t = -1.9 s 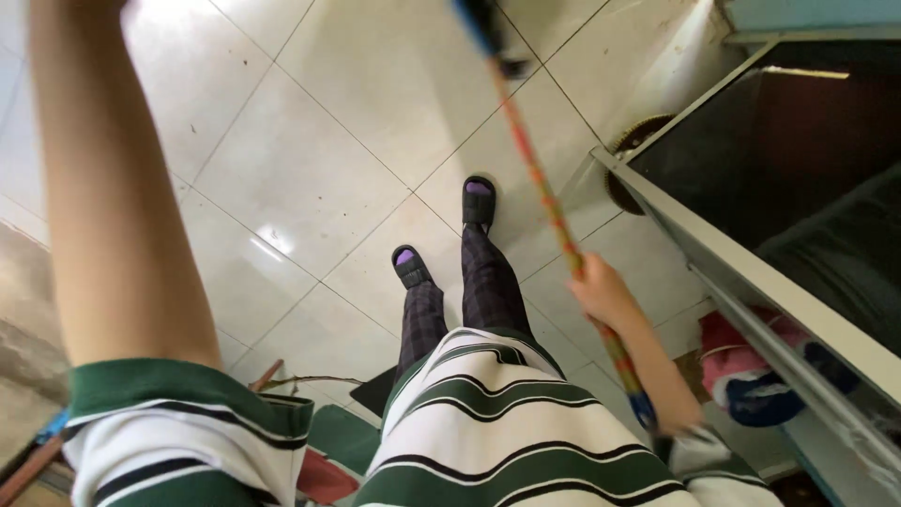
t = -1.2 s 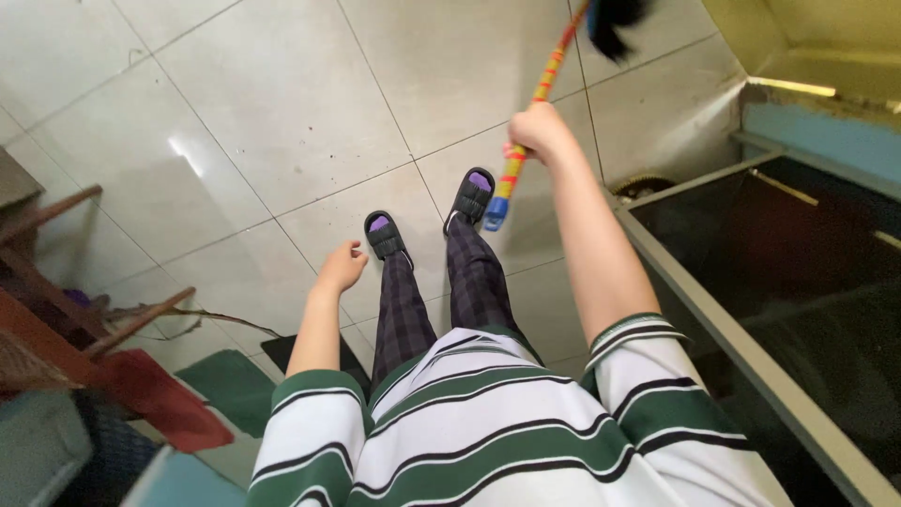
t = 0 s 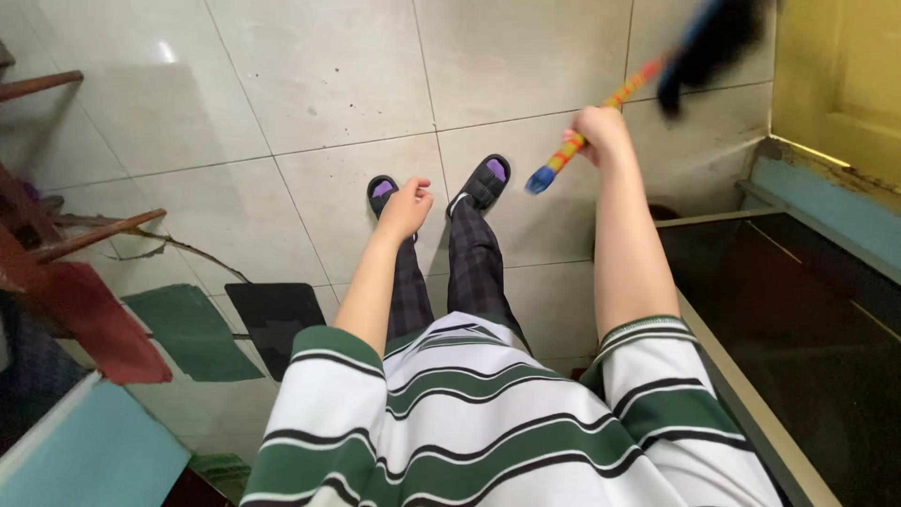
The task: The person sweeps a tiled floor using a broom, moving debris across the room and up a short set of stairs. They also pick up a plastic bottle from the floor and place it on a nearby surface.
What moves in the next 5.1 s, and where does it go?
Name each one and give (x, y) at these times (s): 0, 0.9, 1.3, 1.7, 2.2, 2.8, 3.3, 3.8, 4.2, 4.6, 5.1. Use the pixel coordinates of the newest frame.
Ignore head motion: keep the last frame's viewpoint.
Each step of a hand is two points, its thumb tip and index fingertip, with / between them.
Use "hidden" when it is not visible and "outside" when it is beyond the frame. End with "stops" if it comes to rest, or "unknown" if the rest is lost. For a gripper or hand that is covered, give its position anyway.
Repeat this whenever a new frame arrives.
broom with red-and-yellow handle and black bristles: (626, 90) (614, 187) (406, 160) (336, 66) (512, 250) (278, 134) (451, 282) (204, 164) (228, 158) (353, 313) (228, 18)
left hand: (429, 199)/(428, 186) (399, 229)/(398, 212) (360, 259)/(361, 250) (345, 258)/(351, 247) (297, 259)/(297, 245) (327, 261)/(329, 250) (308, 266)/(312, 257) (294, 278)/(301, 269) (291, 268)/(296, 260) (270, 263)/(272, 254) (305, 270)/(310, 264)
right hand: (575, 130)/(575, 128) (583, 284)/(586, 296) (382, 212)/(386, 209) (352, 103)/(361, 106) (489, 312)/(501, 325) (310, 202)/(322, 198) (441, 320)/(444, 344) (227, 198)/(230, 193) (291, 235)/(304, 243) (387, 324)/(390, 319) (260, 26)/(271, 24)

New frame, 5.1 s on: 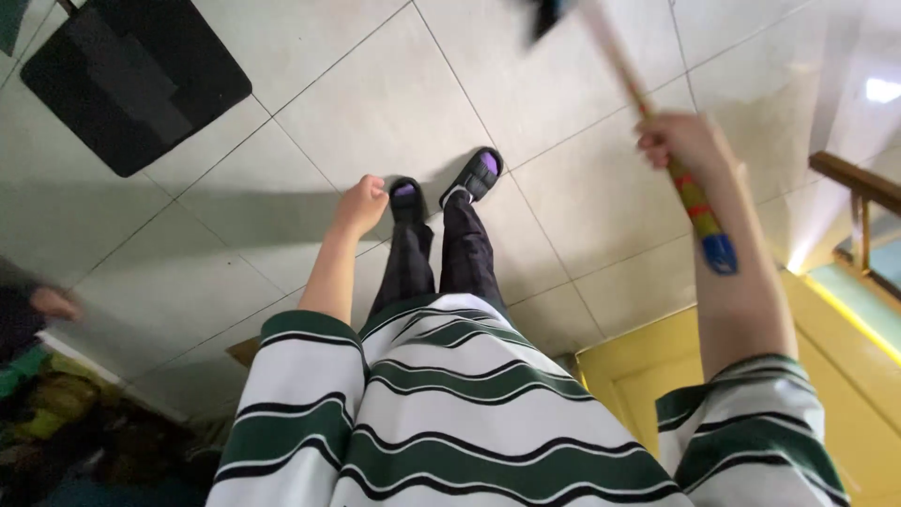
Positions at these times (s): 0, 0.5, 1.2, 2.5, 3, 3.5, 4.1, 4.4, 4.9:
broom with red-and-yellow handle and black bristles: (631, 85) (459, 110) outside outside outside outside outside outside outside
left hand: (385, 195)/(382, 185) (351, 149)/(354, 142) (252, 70)/(257, 64) (314, 37)/(316, 38) outside outside outside outside outside
right hand: (636, 129)/(635, 131) (512, 207)/(498, 217) outside outside outside outside outside (512, 13)/(498, 11) outside

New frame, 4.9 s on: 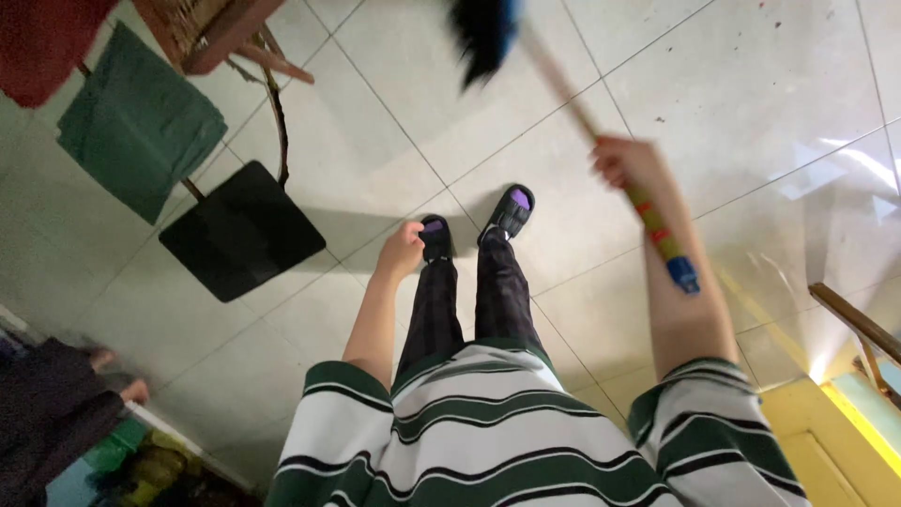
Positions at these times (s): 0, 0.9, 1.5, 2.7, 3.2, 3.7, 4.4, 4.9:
broom with red-and-yellow handle and black bristles: (577, 113) (548, 261) (708, 146) (702, 189) (618, 412) (667, 404) (791, 338) (723, 400)
left hand: (420, 238)/(421, 225) (440, 227)/(458, 211) (442, 218)/(460, 206) (463, 165)/(469, 177) (537, 183)/(540, 188) (670, 286)/(667, 286) (699, 272)/(691, 276) (741, 243)/(731, 246)
right hand: (594, 147)/(591, 144) (563, 294)/(555, 282) (667, 235)/(668, 233) (641, 206)/(643, 224) (555, 425)/(551, 429) (646, 393)/(643, 393) (733, 386)/(720, 377) (674, 409)/(667, 414)

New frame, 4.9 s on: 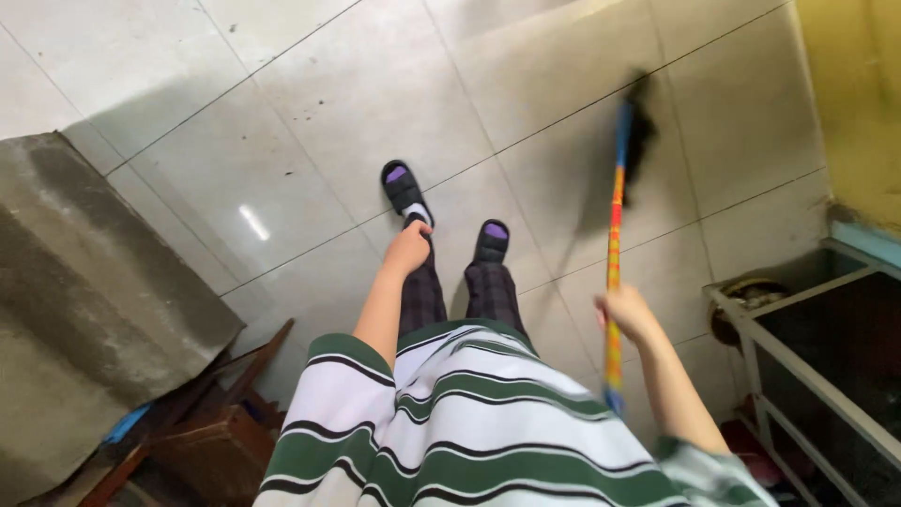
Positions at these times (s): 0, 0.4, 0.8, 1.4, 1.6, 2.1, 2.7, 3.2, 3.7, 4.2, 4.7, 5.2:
broom with red-and-yellow handle and black bristles: (615, 232) (391, 156) (477, 25) outside outside outside outside outside (315, 6) outside (403, 43) outside
left hand: (419, 237)/(431, 231) (312, 221)/(325, 214) (325, 164)/(339, 157) (394, 95)/(412, 87) (405, 73)/(422, 70) (382, 86)/(400, 82) (346, 96)/(361, 90) (283, 75)/(303, 68) (215, 92)/(233, 83) (238, 92)/(262, 93) (293, 84)/(314, 84) (245, 88)/(268, 92)
right hand: (595, 299)/(594, 311) (385, 215)/(389, 220) (499, 156)/(506, 157) outside outside (629, 74)/(637, 76) (463, 40)/(464, 46) (532, 96)/(542, 98) (317, 86)/(322, 89) (466, 109)/(488, 101) (380, 104)/(391, 109) outside

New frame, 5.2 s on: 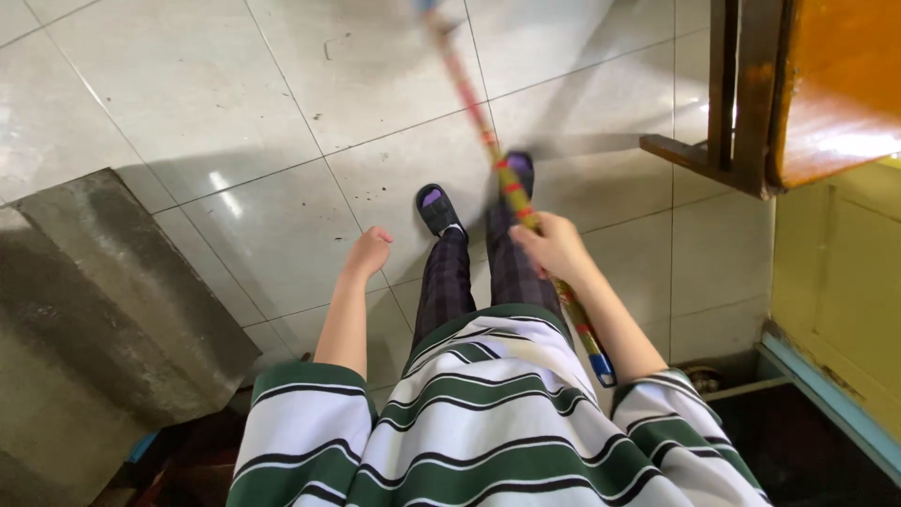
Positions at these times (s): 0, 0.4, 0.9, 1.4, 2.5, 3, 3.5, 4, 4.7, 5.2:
broom with red-and-yellow handle and black bristles: (481, 127) outside outside outside outside outside (360, 17) outside (330, 106) (532, 125)
left hand: (378, 245)/(391, 242) (424, 208)/(433, 204) (475, 135)/(484, 129) (461, 115)/(467, 106) (474, 103)/(481, 91) (440, 180)/(444, 168) (460, 178)/(464, 158) (433, 217)/(436, 198) (425, 251)/(428, 231) (392, 303)/(394, 283)
right hand: (515, 235)/(525, 238) (625, 83)/(632, 91) outside (713, 64)/(712, 61) (604, 64)/(603, 64) outside/(672, 5) (413, 68)/(413, 63) (628, 98)/(635, 89) (369, 146)/(372, 141) (599, 219)/(631, 210)

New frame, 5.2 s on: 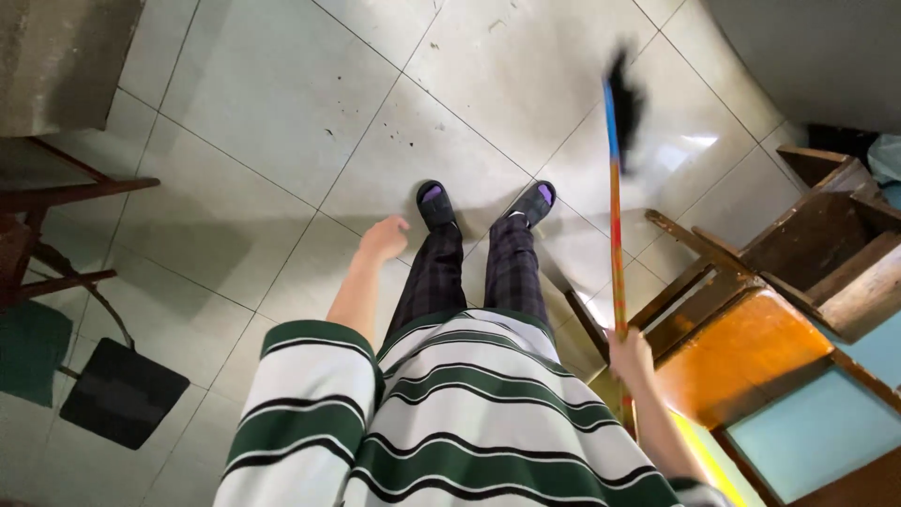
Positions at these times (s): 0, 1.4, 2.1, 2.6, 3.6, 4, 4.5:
broom with red-and-yellow handle and black bristles: (617, 239) (540, 258) (473, 50) (462, 230) (402, 43) (392, 296) (321, 90)
left hand: (395, 240)/(405, 227) (370, 236)/(375, 227) (368, 240)/(372, 227) (418, 238)/(418, 220) (422, 274)/(424, 259) (365, 287)/(366, 273) (322, 286)/(330, 270)
right hand: (602, 327)/(614, 338) (525, 261)/(522, 279) (501, 135)/(513, 139) (543, 244)/(552, 256) (492, 62)/(490, 57) (425, 296)/(430, 293) (357, 98)/(365, 96)

